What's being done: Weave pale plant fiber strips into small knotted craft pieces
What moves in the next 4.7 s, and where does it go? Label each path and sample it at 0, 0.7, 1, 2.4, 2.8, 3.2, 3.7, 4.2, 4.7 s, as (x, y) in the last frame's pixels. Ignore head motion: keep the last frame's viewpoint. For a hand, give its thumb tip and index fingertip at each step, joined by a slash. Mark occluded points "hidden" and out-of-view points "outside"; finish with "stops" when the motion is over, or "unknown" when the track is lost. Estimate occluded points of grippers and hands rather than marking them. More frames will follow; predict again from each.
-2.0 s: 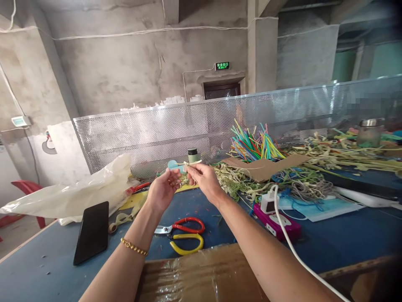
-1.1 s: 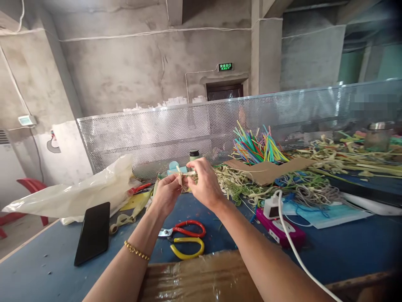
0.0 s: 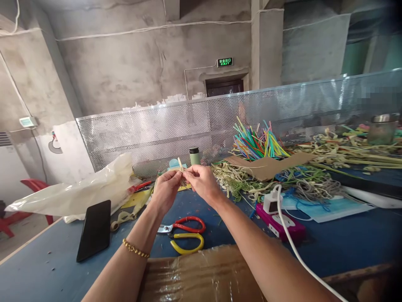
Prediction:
knotted pale plant fiber piece: (182, 169) (179, 170) (177, 171) (181, 173) (181, 172) (185, 174) (187, 176) (192, 180) (187, 178)
left hand: (186, 172)/(188, 174) (183, 169)/(181, 178) (179, 168)/(182, 172) (184, 173)/(183, 178) (182, 173)/(181, 179) (188, 179)/(189, 185) (192, 176)/(191, 179) (195, 180)/(194, 182) (185, 170)/(193, 179)

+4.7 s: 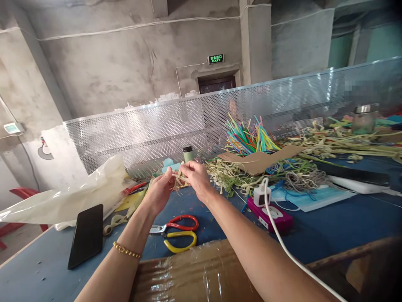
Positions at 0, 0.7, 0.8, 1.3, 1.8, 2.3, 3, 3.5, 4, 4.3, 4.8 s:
knotted pale plant fiber piece: (178, 176) (184, 181) (183, 181) (184, 178) (181, 176) (172, 169) (170, 169) (169, 168) (168, 171) (169, 171) (175, 170)
left hand: (175, 168)/(184, 177) (186, 179)/(184, 182) (187, 180)/(185, 182) (183, 181)/(187, 180) (183, 178)/(186, 181) (173, 173)/(174, 174) (173, 171)/(174, 174) (173, 168)/(177, 173) (172, 167)/(172, 173) (168, 166)/(175, 169) (176, 172)/(179, 173)
right hand: (180, 165)/(183, 172) (182, 168)/(185, 173) (181, 168)/(185, 173) (183, 164)/(186, 171) (180, 165)/(183, 174) (174, 172)/(177, 174) (172, 172)/(177, 177) (171, 174)/(174, 180) (168, 175)/(176, 181) (175, 164)/(177, 174) (178, 171)/(178, 174)

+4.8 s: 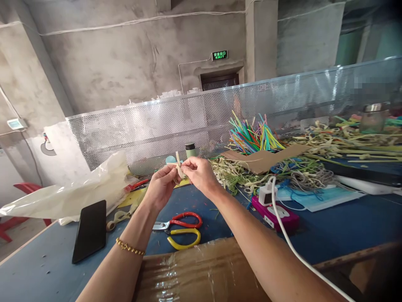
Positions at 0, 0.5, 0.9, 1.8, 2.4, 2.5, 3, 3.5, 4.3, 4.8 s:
knotted pale plant fiber piece: (179, 167) (173, 166) (173, 165) (173, 166) (183, 176) (182, 176) (182, 172) (177, 167) (176, 166) (185, 174)
left hand: (180, 169)/(183, 170) (178, 167)/(179, 171) (177, 166)/(179, 172) (176, 167)/(174, 174) (183, 175)/(180, 172) (183, 173)/(180, 172) (184, 170)/(182, 167) (179, 170)/(176, 170) (183, 172)/(178, 172) (186, 172)/(189, 174)
right hand: (182, 168)/(182, 171) (177, 169)/(173, 173) (177, 171)/(173, 177) (175, 173)/(179, 179) (179, 175)/(184, 178) (180, 173)/(183, 176) (179, 170)/(183, 171) (191, 157)/(191, 161) (178, 166)/(177, 169) (178, 168)/(184, 168)

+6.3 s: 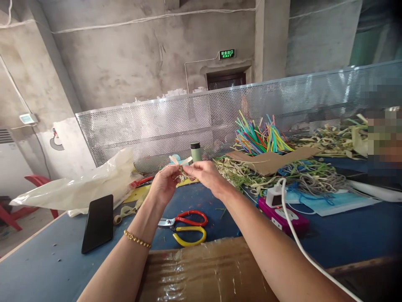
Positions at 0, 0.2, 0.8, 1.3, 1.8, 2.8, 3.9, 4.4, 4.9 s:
knotted pale plant fiber piece: (180, 166) (182, 165) (182, 165) (186, 165) (187, 167) (190, 168) (189, 168) (193, 167) (194, 166)
left hand: (180, 167)/(178, 168) (180, 166)/(179, 167) (181, 166)/(182, 168) (189, 170)/(189, 173) (190, 169)/(191, 166) (196, 170)/(196, 174) (192, 169)/(193, 174) (191, 169)/(195, 169) (192, 166)/(196, 173)
right hand: (182, 167)/(188, 175) (179, 175)/(184, 178) (187, 166)/(186, 163) (188, 166)/(189, 169) (194, 157)/(195, 162) (190, 164)/(194, 166) stops

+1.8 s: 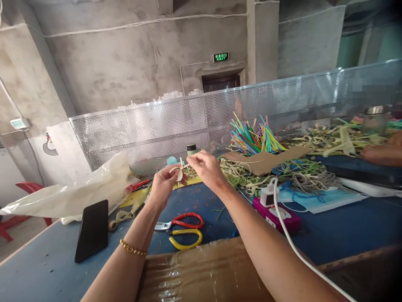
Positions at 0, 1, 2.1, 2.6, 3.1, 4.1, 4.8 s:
left hand: (185, 171)/(186, 168) (191, 172)/(191, 176) (187, 171)/(188, 176) (186, 171)/(190, 171) (186, 168)/(191, 176) (182, 167)/(184, 177) (186, 168)/(186, 175)
right hand: (188, 159)/(189, 164) (184, 166)/(189, 168) (182, 165)/(188, 169) (185, 163)/(189, 169) (184, 164)/(190, 169) (182, 167)/(179, 169) (185, 165)/(186, 169)

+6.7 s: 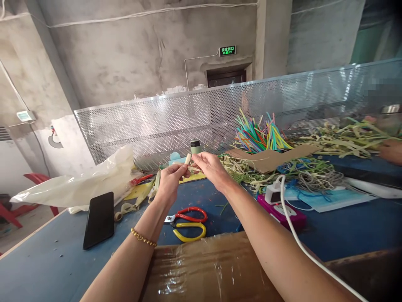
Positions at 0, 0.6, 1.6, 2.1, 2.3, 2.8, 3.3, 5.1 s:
knotted pale plant fiber piece: (187, 163) (184, 163) (189, 163) (191, 166) (191, 166) (192, 165) (194, 165) (194, 187)
left hand: (188, 165)/(189, 173) (187, 166)/(187, 169) (189, 164)/(193, 157) (192, 167)/(195, 167) (193, 168)/(194, 172) (190, 163)/(195, 167) (195, 167)/(195, 171) (199, 185)/(195, 185)
right hand: (189, 157)/(193, 165) (181, 169)/(189, 177) (185, 165)/(188, 169) (190, 162)/(193, 163) (189, 163)/(192, 165) (194, 159)/(197, 162) (193, 162)/(197, 164) unknown

